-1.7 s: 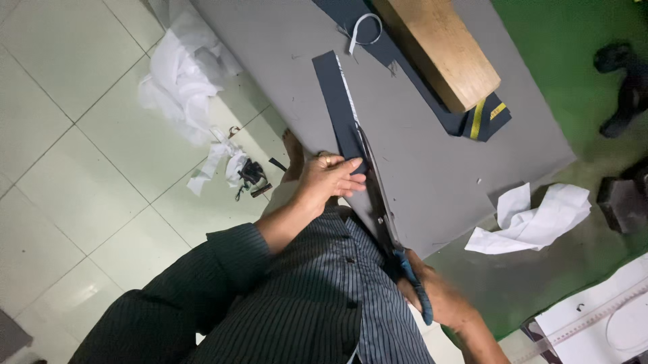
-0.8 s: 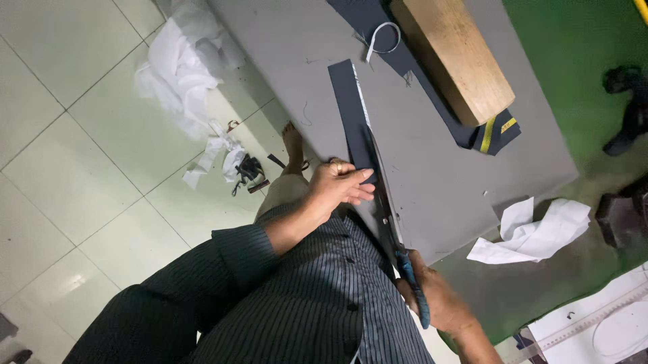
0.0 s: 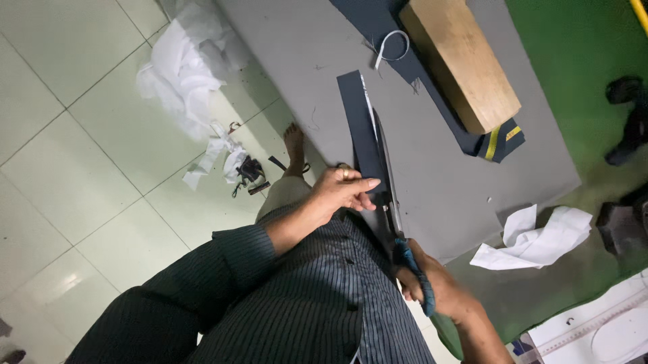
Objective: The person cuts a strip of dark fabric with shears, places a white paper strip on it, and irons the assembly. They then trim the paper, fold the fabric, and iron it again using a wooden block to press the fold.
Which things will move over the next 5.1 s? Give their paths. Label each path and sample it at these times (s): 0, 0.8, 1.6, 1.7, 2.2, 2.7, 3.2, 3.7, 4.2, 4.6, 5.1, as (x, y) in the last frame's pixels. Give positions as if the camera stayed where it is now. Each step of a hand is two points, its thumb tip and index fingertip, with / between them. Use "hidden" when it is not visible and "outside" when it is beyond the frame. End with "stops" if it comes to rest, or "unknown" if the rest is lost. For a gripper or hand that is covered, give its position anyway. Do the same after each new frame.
large shears with blue handles: (394, 212) (390, 187) (404, 183) (467, 184) (529, 164) (541, 172) stops
short rectangular dark fabric strip: (360, 129) (360, 132) (353, 135) (348, 132) (265, 109) (330, 217) (391, 186) (389, 139) (394, 144) (403, 156) (394, 143)
left hand: (377, 182)/(364, 190) (376, 185)/(360, 193) (362, 190)/(354, 193) (338, 183)/(330, 183) (282, 109)/(289, 99) (318, 186)/(325, 175) (426, 148)/(434, 130) (354, 96)/(362, 78) (363, 140)/(372, 142) (374, 143)/(376, 138) (319, 160)/(271, 153)
right hand: (398, 272)/(403, 268) (399, 246)/(398, 230) (394, 228)/(401, 216) (433, 243)/(442, 237) (483, 213)/(507, 205) (253, 264)/(238, 254) (406, 163)/(415, 166) (410, 173)/(406, 182) (410, 164)/(413, 164) (448, 193)/(446, 194) (427, 248)/(427, 254)

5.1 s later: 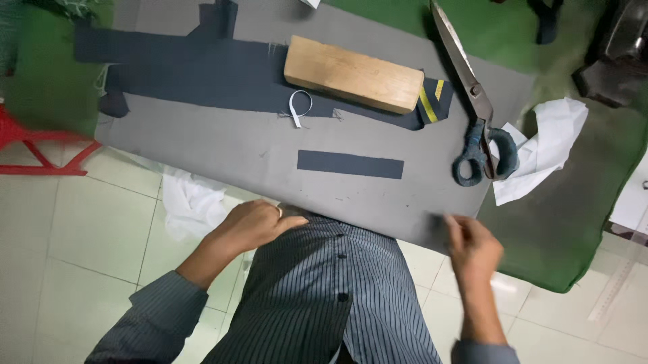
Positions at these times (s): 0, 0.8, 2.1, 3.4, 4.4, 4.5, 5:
large shears with blue handles: (478, 101) (478, 101) (478, 101) (478, 101) (464, 79) (464, 75) (505, 42)
short rectangular dark fabric strip: (350, 164) (352, 162) (355, 163) (516, 197) (569, 189) stops
wooden block: (353, 75) (353, 75) (353, 75) (353, 75) (352, 71) (352, 71) outside
left hand: (303, 219)/(268, 237) (345, 213)/(344, 168) (323, 202)/(325, 163) (364, 188)/(357, 190) (339, 105)/(337, 81) (342, 105)/(360, 61) outside
right hand: (445, 218)/(450, 222) (347, 202)/(359, 166) (403, 221)/(440, 204) (531, 199)/(533, 207) (455, 96)/(484, 77) (457, 93)/(476, 81) (492, 70)/(523, 50)

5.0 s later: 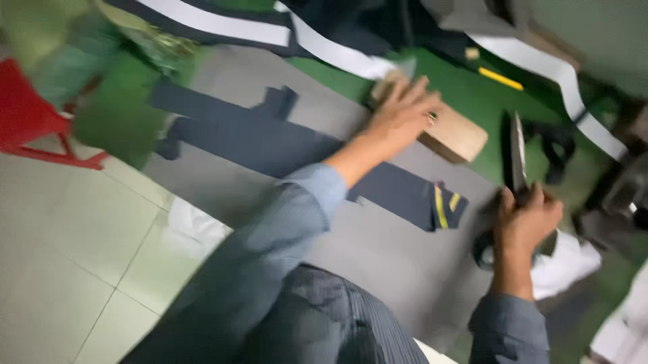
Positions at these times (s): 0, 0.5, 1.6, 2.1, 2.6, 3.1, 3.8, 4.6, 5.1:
large shears with blue handles: (519, 177) (522, 209) stops
wooden block: (430, 119) (479, 196) stops
dark fabric piece with colored selvage stripes: (299, 150) (304, 155) (360, 201) (348, 204) (275, 122) (351, 94) stops
long tapered dark fabric strip: (238, 152) (238, 152) (258, 179) (243, 184) (142, 153) (303, 210) (308, 232) (330, 312) (323, 247)
curled white paper trimming: (329, 190) (329, 190) hidden (259, 205) (315, 235) (363, 260) (378, 265) hidden hidden
left hand: (434, 124)/(438, 113) (235, 191)/(233, 187) (327, 234)/(335, 220) (222, 185)/(223, 175) (124, 165)/(119, 166) (322, 251)/(317, 252) (280, 194)/(280, 185) (282, 257)/(287, 239) (250, 190)/(249, 180)
right hand: (504, 192)/(534, 185) (431, 218)/(456, 229) (488, 314)/(503, 315) (470, 290)/(481, 270) (510, 160)/(528, 168) (422, 246)/(416, 241) (389, 295)/(399, 295) (375, 323)/(383, 318) (408, 278)/(417, 277)

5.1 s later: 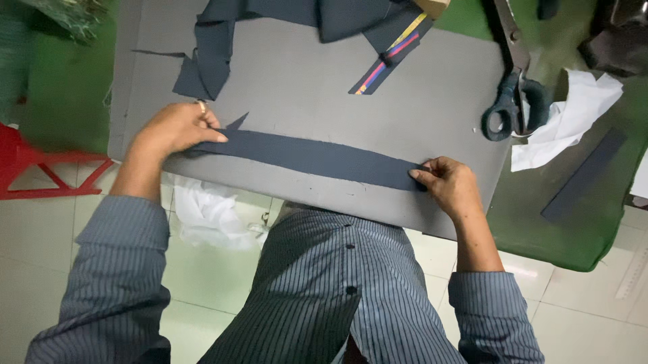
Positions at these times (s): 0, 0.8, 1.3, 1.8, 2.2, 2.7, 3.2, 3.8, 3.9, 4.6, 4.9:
long tapered dark fabric strip: (309, 157) (294, 152) stops
white paper strip: hidden hidden (612, 122) (480, 95) stops
white paper strip: hidden hidden hidden hidden (639, 133) (534, 144) (462, 75) (447, 57) stops
white paper strip: hidden hidden hidden hidden hidden (574, 64) (574, 64) (633, 111) (599, 112) (380, 224) (362, 202)
left hand: (222, 135)/(218, 126) (293, 151)/(285, 154) (360, 202)/(355, 196) (367, 196)/(366, 191) (372, 197)/(378, 187) (373, 200)/(378, 190) (369, 204)/(377, 191) (370, 202)/(378, 191) (375, 203)/(381, 192) (381, 236)/(382, 210) (326, 198)/(323, 186)
right hand: (414, 174)/(423, 171) (524, 160)/(528, 166) (604, 154)/(615, 164) (530, 154)/(538, 149) (623, 167)/(643, 182) (507, 179)/(510, 173) (523, 95)/(528, 94) (643, 127)/outside (593, 147)/(616, 138) (398, 224)/(397, 216) (405, 203)/(410, 196)

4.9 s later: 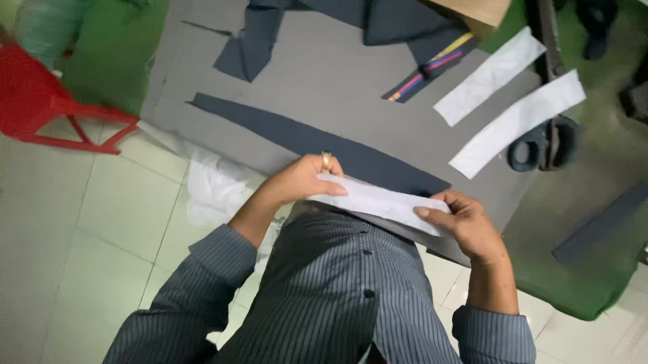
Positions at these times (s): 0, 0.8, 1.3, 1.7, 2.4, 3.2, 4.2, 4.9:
white paper strip: (380, 203) (365, 200) (380, 171) (381, 171) (381, 171) (380, 170) stops
left hand: (345, 192)/(343, 181) (315, 180)/(313, 163) (327, 153)/(320, 131) (323, 150)/(318, 127) stops
right hand: (421, 213)/(427, 208) (420, 220)/(425, 220) (437, 187)/(448, 194) (441, 188)/(447, 195) (441, 189)/(447, 195) (441, 189)/(449, 195) (487, 175)/(462, 192) (438, 191)/(458, 199)

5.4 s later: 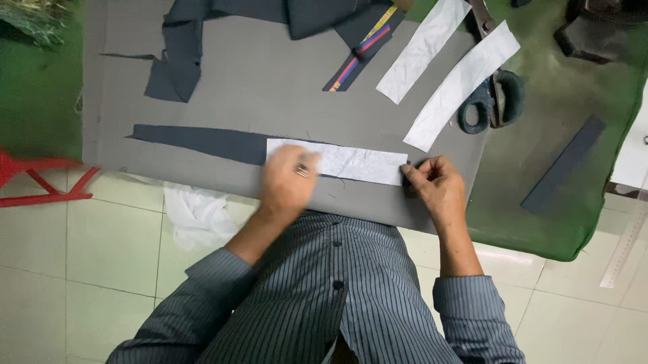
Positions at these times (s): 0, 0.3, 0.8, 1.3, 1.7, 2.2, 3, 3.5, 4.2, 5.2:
steam iron: (613, 10) (613, 10) outside (525, 61) (360, 191) (317, 192) (254, 188) (254, 186) (269, 185) (269, 187)
left hand: (320, 154)/(311, 151) (364, 214)/(371, 173) (360, 208)/(363, 170) (300, 197)/(278, 170) (331, 201)/(322, 161) (303, 193)/(285, 153) (278, 182)/(245, 143) stops
right hand: (404, 169)/(417, 172) (406, 174)/(419, 174) outside unknown

